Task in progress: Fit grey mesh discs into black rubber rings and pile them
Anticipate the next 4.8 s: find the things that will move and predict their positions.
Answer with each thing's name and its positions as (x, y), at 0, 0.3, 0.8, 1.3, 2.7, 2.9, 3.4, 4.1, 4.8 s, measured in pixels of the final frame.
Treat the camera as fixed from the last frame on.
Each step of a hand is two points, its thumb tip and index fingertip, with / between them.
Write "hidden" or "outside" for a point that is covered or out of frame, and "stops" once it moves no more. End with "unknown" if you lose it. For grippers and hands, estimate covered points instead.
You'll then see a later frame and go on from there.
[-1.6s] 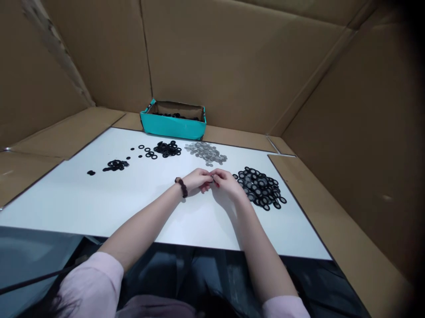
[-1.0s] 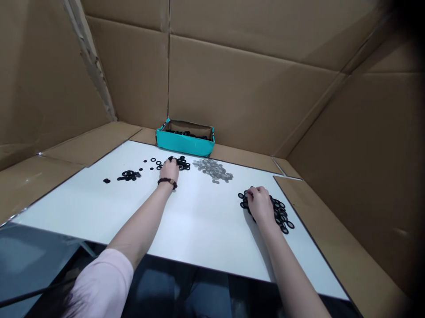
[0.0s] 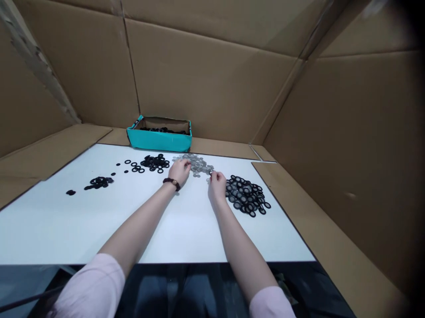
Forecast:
black rubber ring: (212, 174) (207, 174) (202, 176) (196, 179) (172, 167) (189, 177) (195, 185) (196, 184) (192, 183)
grey mesh disc: hidden hidden (188, 162) (193, 178) (204, 190) (198, 183) (196, 185) (196, 184) (198, 188)
left hand: (189, 165)/(191, 165) (193, 165)/(195, 167) (187, 166)/(191, 164) (193, 181)/(196, 179) (179, 170)/(177, 175) (188, 176)/(184, 179) (195, 183)/(193, 186) stops
right hand: (213, 169)/(211, 177) (210, 171)/(208, 178) (203, 172)/(203, 178) (194, 181)/(196, 185) (199, 183)/(203, 188) (195, 179)/(198, 184) (195, 182)/(198, 187) stops

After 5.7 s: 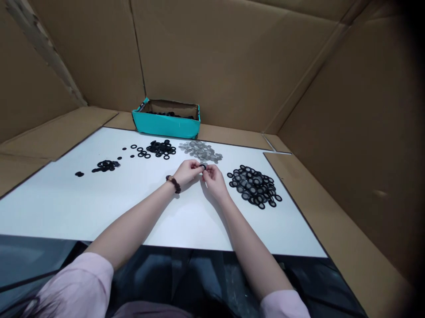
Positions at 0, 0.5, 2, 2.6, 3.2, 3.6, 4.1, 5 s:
black rubber ring: (203, 167) (203, 167) (205, 176) (240, 173) hidden hidden hidden hidden
grey mesh disc: (203, 168) (203, 168) (205, 176) (240, 173) hidden hidden hidden hidden
left hand: (205, 169)/(201, 171) (205, 168)/(201, 171) (206, 180)/(202, 180) (156, 148)/(157, 150) (145, 148)/(141, 148) (207, 169)/(211, 166) (203, 151)/(204, 151) (198, 150)/(201, 148)

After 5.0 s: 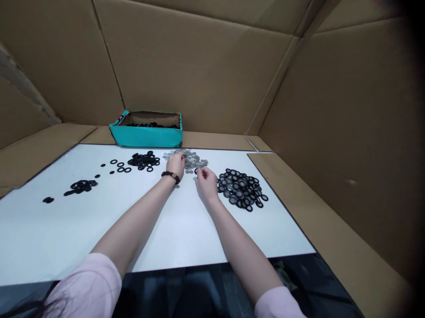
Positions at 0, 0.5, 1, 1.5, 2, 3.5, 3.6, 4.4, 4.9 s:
black rubber ring: (197, 171) (196, 172) (193, 177) (194, 178) (193, 183) (192, 185) (192, 182) (193, 182) (195, 186)
grey mesh disc: hidden (191, 170) (190, 175) (193, 178) (192, 183) (192, 185) (192, 182) (193, 182) (195, 186)
left hand: (184, 158)/(186, 156) (188, 171)/(192, 170) (189, 179)/(191, 178) (192, 179)/(191, 182) (191, 179)/(190, 184) (191, 185)/(186, 187) (191, 183)/(187, 185) (193, 182)/(187, 185) (194, 187)/(189, 190)
right hand: (199, 169)/(197, 176) (195, 169)/(197, 173) (191, 181)/(192, 184) (195, 176)/(196, 179) (191, 183)/(196, 188) (189, 180)/(198, 189) stops

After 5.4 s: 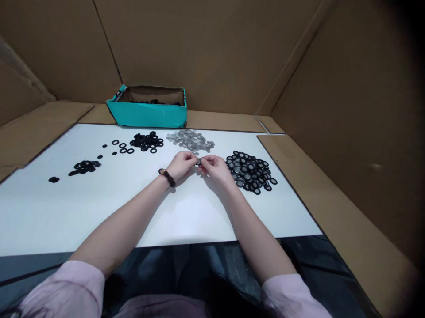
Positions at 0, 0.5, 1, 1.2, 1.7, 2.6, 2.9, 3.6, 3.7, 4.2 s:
black rubber ring: (199, 163) (199, 159) (198, 161) (197, 163) (199, 163) (198, 167) (231, 152) hidden hidden hidden
grey mesh disc: (199, 163) (199, 159) (198, 161) (197, 163) (199, 163) (198, 167) (231, 152) hidden hidden hidden
black rubber ring: hidden hidden hidden hidden hidden hidden hidden (174, 145) (184, 154) (192, 162)
left hand: (197, 161)/(195, 164) (198, 160)/(194, 163) (199, 164)/(194, 165) (200, 165)/(193, 167) (200, 168)/(194, 169) (202, 170)/(201, 174) (154, 138)/(156, 139) (173, 147)/(172, 146) (181, 153)/(181, 152) (190, 164)/(191, 163)
right hand: (198, 158)/(201, 163) (198, 158)/(200, 156) (198, 160)/(196, 158) (198, 162)/(196, 158) (198, 165)/(197, 161) (198, 167)/(192, 165) (236, 151)/(230, 149) (211, 153)/(209, 154) (203, 156)/(201, 157) (194, 165)/(196, 164)

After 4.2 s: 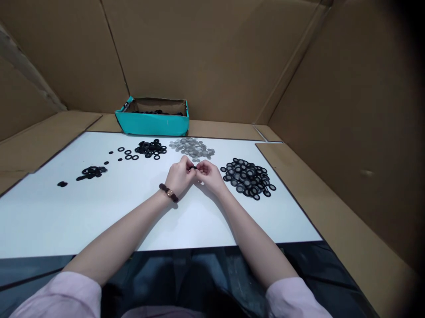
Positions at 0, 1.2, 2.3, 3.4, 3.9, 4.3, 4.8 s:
left hand: (192, 170)/(192, 169) (108, 159)/(106, 159) (187, 149)/(191, 150) (194, 166)/(196, 163) (196, 167)/(194, 168) (198, 169)/(197, 172) (198, 168)/(196, 171)
right hand: (195, 171)/(197, 170) (197, 173)/(197, 171) (203, 166)/(202, 165) (197, 165)/(198, 168) (199, 168)/(200, 171) stops

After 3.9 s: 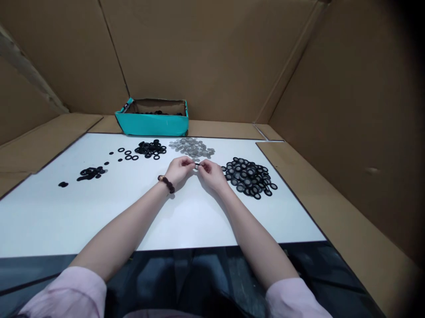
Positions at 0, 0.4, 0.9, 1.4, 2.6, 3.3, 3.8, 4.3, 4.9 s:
black rubber ring: (197, 164) (199, 168) (198, 167) (197, 168) (197, 170) stops
left hand: (196, 166)/(194, 167) (198, 169)/(197, 172) (198, 167)/(196, 170) (196, 167)/(195, 171) (197, 170)/(195, 174) (197, 169)/(194, 174) (200, 174)/(196, 177) (197, 170)/(192, 175) (197, 173)/(193, 176)

